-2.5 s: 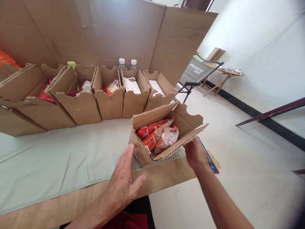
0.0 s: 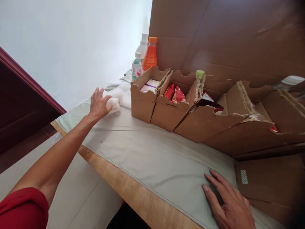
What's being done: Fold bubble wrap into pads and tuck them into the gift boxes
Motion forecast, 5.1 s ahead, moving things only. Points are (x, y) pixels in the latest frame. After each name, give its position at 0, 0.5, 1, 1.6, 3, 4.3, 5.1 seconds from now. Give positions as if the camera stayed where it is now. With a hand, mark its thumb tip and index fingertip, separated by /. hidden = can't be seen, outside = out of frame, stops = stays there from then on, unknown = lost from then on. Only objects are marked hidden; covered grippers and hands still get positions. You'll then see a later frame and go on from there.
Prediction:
long bubble wrap strip: (112, 104) (185, 194) outside outside (213, 224) (212, 219) outside
left hand: (111, 105)/(112, 98) (175, 178)/(178, 172) outside/(198, 191) outside (163, 179)/(153, 151) (155, 171)/(148, 166) (170, 189)/(155, 157)
right hand: (205, 187)/(202, 175) (214, 225)/(203, 178) outside/(228, 217) outside/(240, 221) outside outside outside

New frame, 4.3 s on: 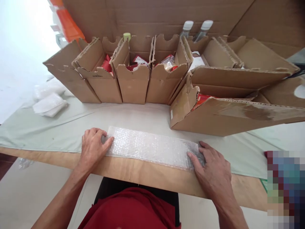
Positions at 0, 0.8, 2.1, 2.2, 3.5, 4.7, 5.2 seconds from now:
cardboard box with red and pink snack packets: (234, 105) (234, 105) (234, 105) (234, 105) (234, 105) (234, 105) (228, 108)
long bubble wrap strip: (152, 148) (154, 151) (132, 149) (135, 150) (140, 141) (159, 151) (162, 152)
left hand: (110, 137)/(106, 136) (117, 143)/(109, 127) (117, 145)/(119, 136) (118, 146)/(118, 135) (138, 158)/(141, 152) (151, 156)/(156, 149) (194, 121)/(194, 89)
right hand: (191, 151)/(193, 149) (201, 154)/(206, 144) (148, 146)/(148, 135) (157, 142)/(157, 134) (155, 151)/(151, 140) (209, 158)/(188, 149) (276, 116)/(267, 108)

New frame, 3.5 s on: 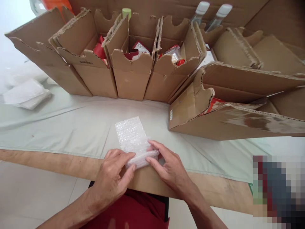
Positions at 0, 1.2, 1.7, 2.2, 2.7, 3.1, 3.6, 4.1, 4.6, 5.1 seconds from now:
cardboard box with red and pink snack packets: (236, 107) (236, 107) (235, 113) (236, 119) (232, 125) (230, 124) (219, 113) (233, 105) stops
long bubble wrap strip: (136, 143) (156, 156) (159, 158) (159, 158) (159, 158) (159, 158) (159, 158) (151, 156) (144, 151) (133, 146)
left hand: (132, 164)/(136, 157) (147, 164)/(154, 156) (200, 128)/(206, 90) (200, 131)/(212, 93) (191, 137)/(206, 104) (190, 138)/(204, 105) (189, 125)/(190, 102) (123, 155)/(125, 144) (125, 127)/(132, 119) (125, 161)/(132, 153)
right hand: (151, 155)/(148, 143) (208, 166)/(188, 156) (299, 132)/(292, 121) outside (236, 88)/(222, 92) (238, 84)/(225, 90) (296, 58)/(293, 48) (190, 166)/(171, 163) (169, 182)/(154, 179) (145, 163)/(140, 156)

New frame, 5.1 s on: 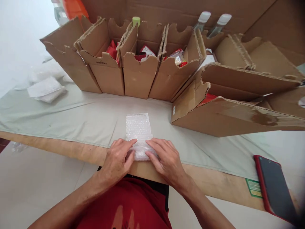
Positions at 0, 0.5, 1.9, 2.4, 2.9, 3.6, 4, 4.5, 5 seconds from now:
cardboard box with red and pink snack packets: (234, 103) (234, 103) (239, 117) (249, 118) (249, 106) hidden hidden hidden outside
long bubble wrap strip: (139, 137) (139, 139) hidden hidden (213, 110) hidden hidden hidden hidden
left hand: (131, 150)/(138, 143) (132, 148)/(137, 141) (206, 118)/(222, 122) (202, 120)/(230, 120) (195, 118)/(189, 90) (201, 107)/(175, 93) unknown

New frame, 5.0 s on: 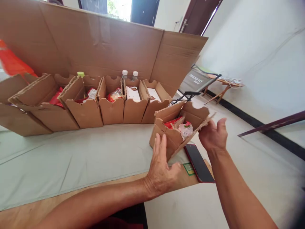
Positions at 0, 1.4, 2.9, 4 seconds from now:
cardboard box with red and pink snack packets: (180, 130) (177, 106) (169, 102) (169, 102)
cardboard box with a white carton: (155, 101) (155, 101) (166, 156) (113, 118)
left hand: (177, 166)/(165, 135) (145, 163)/(149, 156) (128, 156)/(128, 139) (98, 141)/(98, 133)
right hand: (226, 116)/(201, 115) (175, 116)/(176, 112) (171, 181)/(180, 163) unknown

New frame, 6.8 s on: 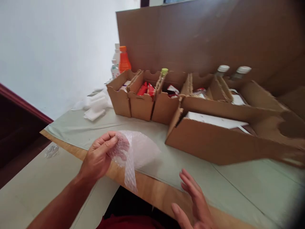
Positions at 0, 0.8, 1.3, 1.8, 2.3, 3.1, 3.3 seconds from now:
square bubble wrap sheet: (133, 153) (171, 227) (177, 222) (188, 212) (185, 189) (182, 188) (181, 190)
left hand: (118, 135)/(118, 136) (148, 204)/(143, 165) (154, 189)/(151, 191) (161, 187)/(164, 167) (164, 151)/(165, 142) (164, 205)/(174, 182) outside/(172, 204)

